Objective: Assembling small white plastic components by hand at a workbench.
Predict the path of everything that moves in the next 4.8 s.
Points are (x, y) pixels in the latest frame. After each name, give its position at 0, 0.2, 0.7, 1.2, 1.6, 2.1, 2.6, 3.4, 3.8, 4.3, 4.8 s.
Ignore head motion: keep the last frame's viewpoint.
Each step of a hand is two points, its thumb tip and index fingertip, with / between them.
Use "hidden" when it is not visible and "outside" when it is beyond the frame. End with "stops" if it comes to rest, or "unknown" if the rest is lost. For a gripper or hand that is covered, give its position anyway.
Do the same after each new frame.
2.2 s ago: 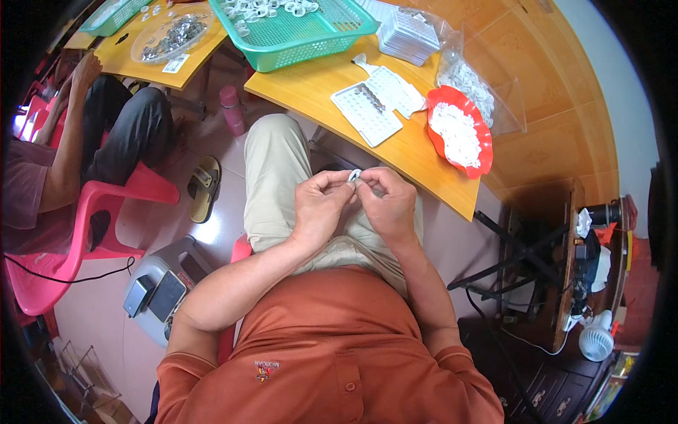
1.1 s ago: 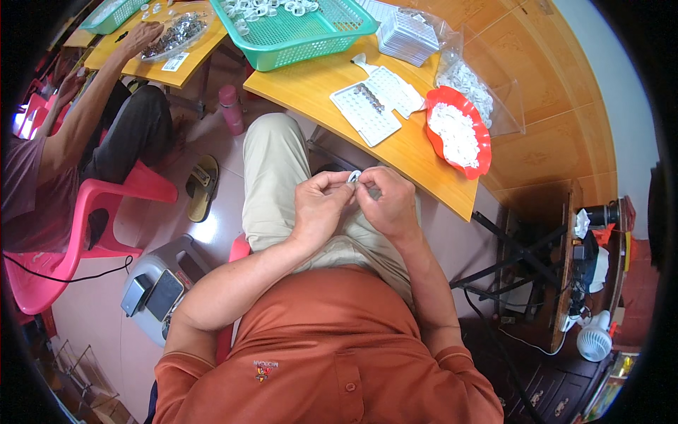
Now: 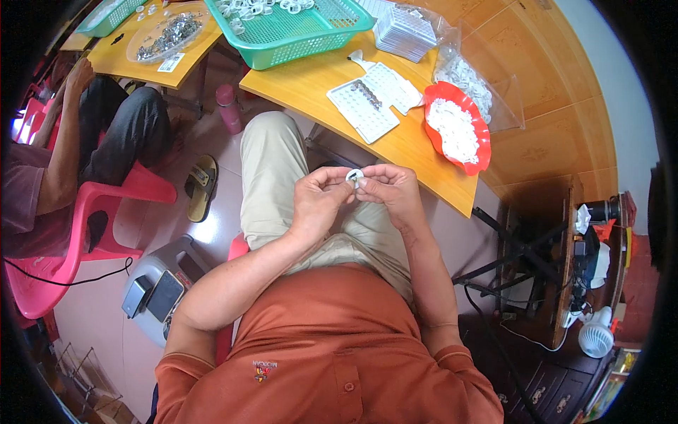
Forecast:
small silver button battery: hidden hidden hidden hidden hidden hidden hidden hidden (397, 119) (379, 144) (350, 176)
right hand: (363, 181)/(361, 172) (366, 182)/(363, 173) (367, 188)/(364, 179) (365, 187)/(361, 178) (382, 147)/(381, 141) (382, 113)/(382, 106) (381, 113)/(382, 112) (379, 113)/(380, 110) (386, 114)/(386, 111) (380, 148)/(378, 139) (357, 180)/(355, 171)

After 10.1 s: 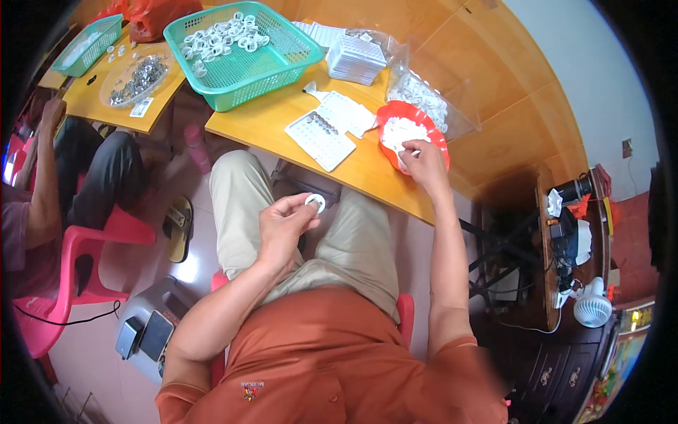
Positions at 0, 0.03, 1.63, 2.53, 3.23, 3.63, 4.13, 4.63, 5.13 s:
small white plastic cover: hidden hidden (371, 166) (325, 205) (323, 207) (323, 207) hidden hidden hidden
right hand: (401, 155)/(402, 145) (402, 156)/(402, 147) (373, 171)/(370, 165) (331, 205)/(329, 198) (328, 205)/(326, 201) (328, 206)/(327, 204) (330, 208)/(328, 196) (326, 207)/(323, 200) (326, 206)/(320, 203)

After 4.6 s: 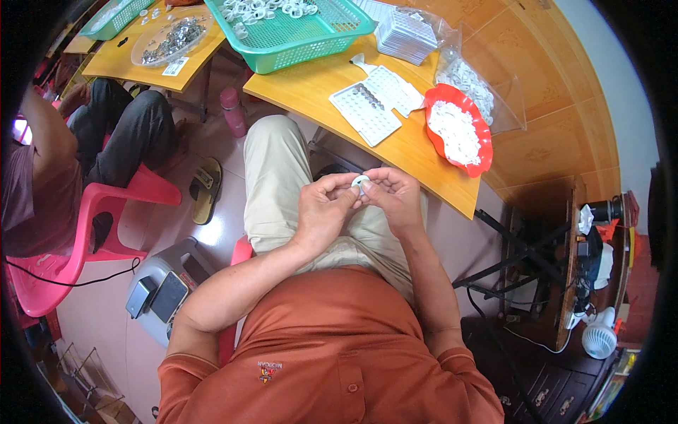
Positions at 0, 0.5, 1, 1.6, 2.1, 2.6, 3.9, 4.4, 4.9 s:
round white plastic housing: (360, 183) (360, 182) (394, 157) hidden hidden hidden hidden hidden hidden
left hand: (357, 187)/(361, 180) (355, 187)/(359, 176) (355, 188)/(355, 174) (344, 183)/(346, 174) (348, 187)/(350, 175) (351, 188)/(352, 176) (326, 186)/(329, 178) (243, 218)/(235, 214) (238, 257)/(235, 260)
right hand: (366, 183)/(364, 175) (367, 182)/(360, 178) (403, 158)/(397, 151) (505, 74)/(503, 73) (475, 59)/(473, 57) (414, 69)/(412, 65) (367, 212)/(368, 206) (315, 198)/(313, 195) (312, 203)/(310, 200)

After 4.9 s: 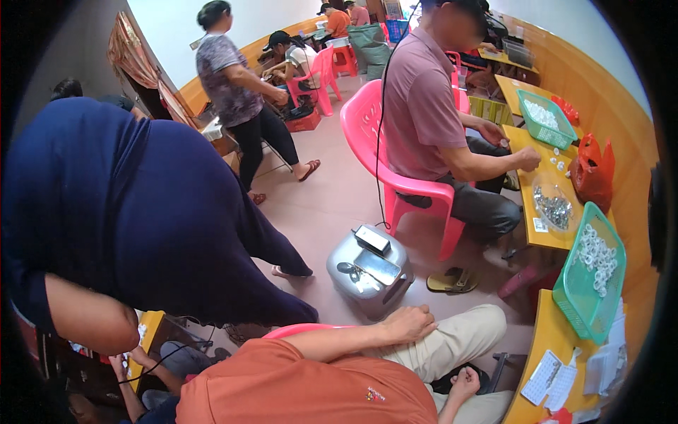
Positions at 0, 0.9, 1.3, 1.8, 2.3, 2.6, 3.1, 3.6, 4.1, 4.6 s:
left hand: (435, 325)/(429, 323) (434, 321)/(430, 320) (435, 318)/(431, 315) (439, 323)/(434, 318) (441, 316)/(439, 311) (439, 321)/(438, 315) stops

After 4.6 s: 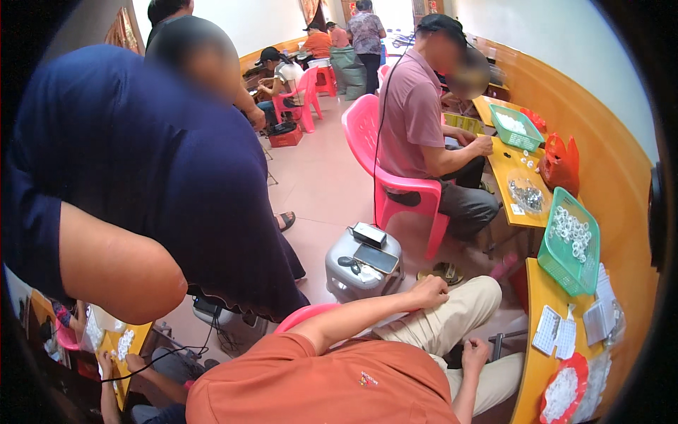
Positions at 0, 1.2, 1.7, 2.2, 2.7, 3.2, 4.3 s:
left hand: (446, 296)/(444, 293) (437, 289)/(423, 295) (450, 290)/(438, 292) (450, 293)/(441, 296) (448, 287)/(435, 292) (452, 291)/(443, 294) (462, 296)/(455, 291)
right hand: (468, 342)/(470, 341) (469, 342)/(469, 341) (483, 343)/(480, 344) outside outside outside (482, 416)/(480, 421)

